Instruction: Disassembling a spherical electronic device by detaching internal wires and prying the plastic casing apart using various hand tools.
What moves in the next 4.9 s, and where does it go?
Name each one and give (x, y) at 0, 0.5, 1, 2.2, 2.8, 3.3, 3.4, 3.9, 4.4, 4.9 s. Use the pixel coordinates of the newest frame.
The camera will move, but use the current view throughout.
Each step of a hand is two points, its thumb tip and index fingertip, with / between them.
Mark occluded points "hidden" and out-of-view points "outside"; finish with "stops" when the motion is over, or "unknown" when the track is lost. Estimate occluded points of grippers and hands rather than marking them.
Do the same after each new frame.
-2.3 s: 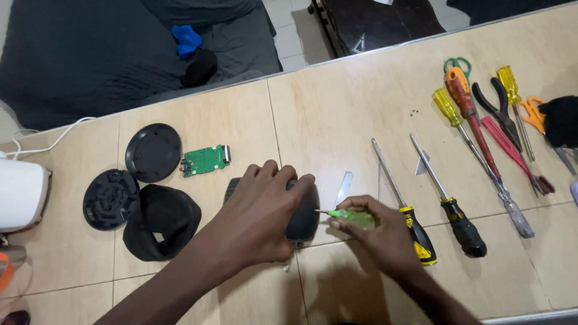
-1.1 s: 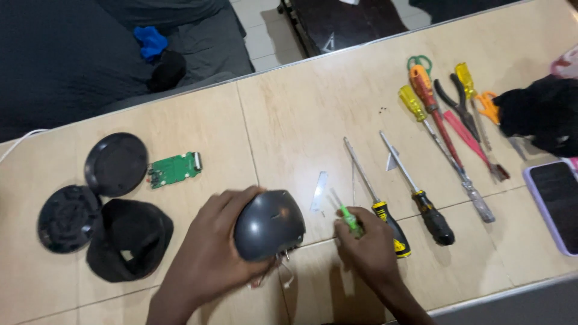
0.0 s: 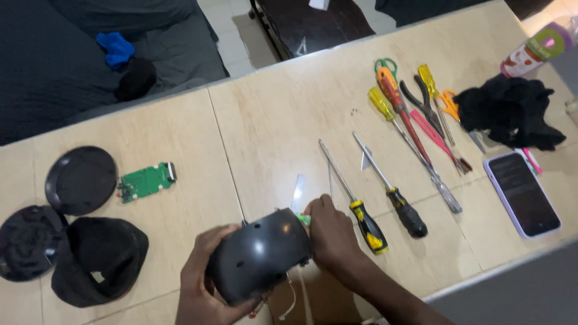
black rounded plastic device casing: (258, 255) (249, 234) (264, 228) (267, 235) (256, 227) (244, 229) (242, 228) (248, 229) (252, 234) (246, 241)
small green screwdriver: (305, 219) (328, 190) (366, 111) (326, 210) (322, 208) (342, 249) (344, 244) (314, 251) (311, 252) (303, 255)
left hand: (269, 289)/(234, 229) (262, 275)/(212, 219) (273, 269)/(226, 211) (263, 291)/(228, 210) (263, 258)/(230, 200) (263, 256)/(241, 195) (263, 256)/(241, 196) (262, 257)/(250, 195) (286, 291)/(269, 184) (261, 268)/(244, 209)
right hand: (313, 231)/(309, 219) (320, 194)/(325, 200) (360, 113)/(368, 123) (305, 263)/(296, 188) (296, 254)/(297, 182) (346, 262)/(338, 237) (347, 259)/(340, 235) (318, 261)/(311, 242) (308, 263)/(304, 249) (306, 249)/(315, 266)

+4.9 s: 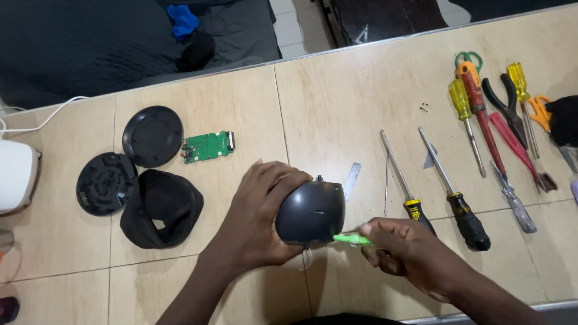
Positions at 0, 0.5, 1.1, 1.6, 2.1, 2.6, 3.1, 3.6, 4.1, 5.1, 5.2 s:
black rounded plastic device casing: (309, 212) (304, 211) (308, 206) (315, 206) (312, 205) (300, 203) (309, 209) (309, 204) (313, 202) (320, 186) (321, 186)
small green screwdriver: (356, 239) (350, 238) (340, 232) (355, 234) (348, 233) (346, 230) (358, 236) (353, 231) (361, 227) (377, 209) (376, 211)
left hand: (319, 241)/(312, 181) (316, 239)/(308, 180) (312, 235)/(313, 174) (318, 234)/(322, 173) (318, 231)/(321, 174) (307, 233)/(303, 172) (316, 237)/(312, 177) (322, 234)/(313, 175) (316, 231)/(315, 170) (323, 216)/(322, 155) (325, 216)/(323, 155)
right hand: (360, 233)/(367, 252) (352, 241)/(357, 244) (346, 234)/(347, 233) (363, 228)/(363, 237) (351, 229)/(373, 258) (353, 238)/(353, 226) (370, 234)/(352, 241) (366, 237)/(362, 230) (371, 227)/(354, 224) (395, 176)/(381, 211) (391, 184)/(396, 233)

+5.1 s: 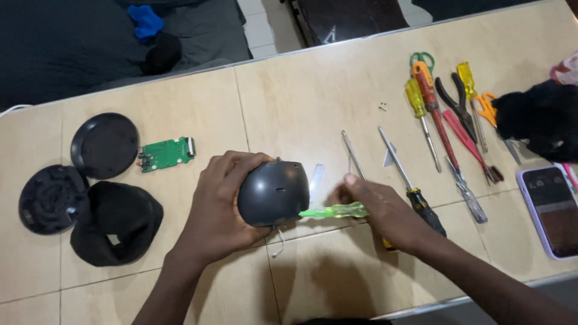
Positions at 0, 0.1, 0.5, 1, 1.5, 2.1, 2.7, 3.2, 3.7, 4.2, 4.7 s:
small green screwdriver: (332, 212) (332, 214) (322, 212) (332, 208) (326, 211) (323, 209) (323, 215) (319, 217) (312, 215) stops
left hand: (277, 223)/(272, 161) (280, 223)/(273, 161) (286, 221)/(272, 160) (290, 220)/(276, 160) (278, 222)/(278, 160) (280, 222)/(275, 160) (273, 225)/(273, 167) (274, 229)/(268, 169) (263, 231)/(262, 168) (268, 224)/(258, 163) (270, 227)/(261, 165)
right hand: (347, 179)/(338, 214) (344, 186)/(352, 235) (335, 207)/(340, 217) (339, 208)/(334, 201) (333, 212)/(337, 210) (338, 208)/(328, 205) (329, 216)/(327, 220) (330, 201)/(329, 232) (326, 218)/(322, 212) (318, 213)/(322, 221) (311, 209)/(331, 237)

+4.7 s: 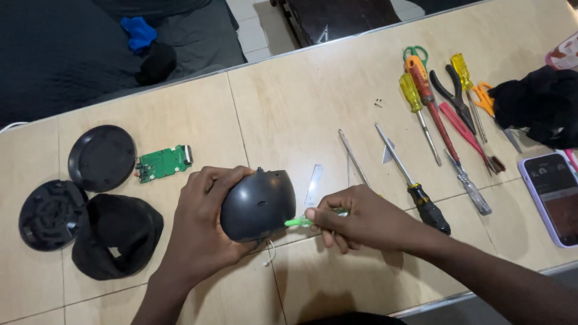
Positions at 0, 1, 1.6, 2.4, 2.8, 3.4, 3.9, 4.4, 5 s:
black rounded plastic device casing: (257, 205) (260, 210) (246, 204) (274, 221) (295, 210) (294, 203) (258, 201) (249, 216) (250, 213)
small green screwdriver: (306, 220) (309, 226) (319, 217) (329, 212) (354, 203) (361, 205) (357, 233) (342, 232) (336, 233)
left hand: (265, 234)/(252, 172) (263, 238)/(255, 176) (258, 233)/(238, 172) (260, 262)/(239, 187) (286, 250)/(256, 179) (278, 234)/(253, 175) (268, 233)/(242, 169) (259, 249)/(245, 178) (254, 245)/(245, 177)
right hand: (305, 214)/(327, 241) (306, 225)/(319, 236) (323, 220)/(328, 211) (335, 216)/(330, 231) (351, 213)/(355, 226) (356, 212)/(363, 218) (357, 247)/(358, 227) (337, 248)/(341, 223) (333, 243)/(338, 219)

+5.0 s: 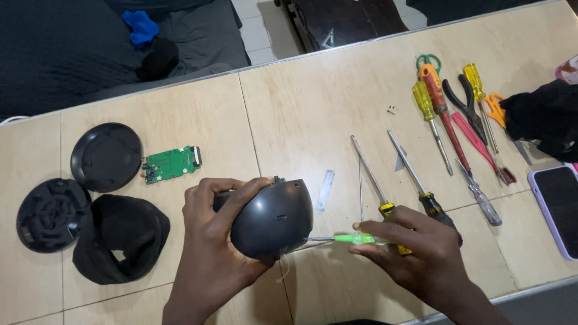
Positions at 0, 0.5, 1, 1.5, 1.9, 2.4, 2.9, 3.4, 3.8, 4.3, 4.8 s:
black rounded plastic device casing: (271, 218) (274, 218) (275, 219) (270, 220) (264, 222) (267, 224) (270, 238) (263, 243) (268, 243) (260, 254) (265, 236)
small green screwdriver: (358, 239) (347, 238) (339, 233) (340, 236) (335, 235) (346, 248) (339, 270) (318, 267) (345, 259) (325, 275) (337, 255)
left hand: (273, 250)/(268, 180) (282, 251)/(273, 181) (285, 252)/(273, 178) (278, 250)/(261, 191) (271, 250)/(250, 188) (283, 253)/(261, 187) (288, 272)/(269, 194) (279, 275)/(251, 204) (288, 272)/(261, 209) (272, 287)/(256, 214) (276, 263)/(258, 197)
right hand: (354, 250)/(360, 225) (341, 250)/(346, 225) (343, 238)/(337, 222) (336, 242)/(334, 237) (327, 247)/(322, 234) (340, 253)/(350, 259) (336, 284)/(336, 271) (340, 278)/(326, 264) (342, 246)/(348, 281) (331, 287)/(327, 268) (340, 257)/(345, 263)

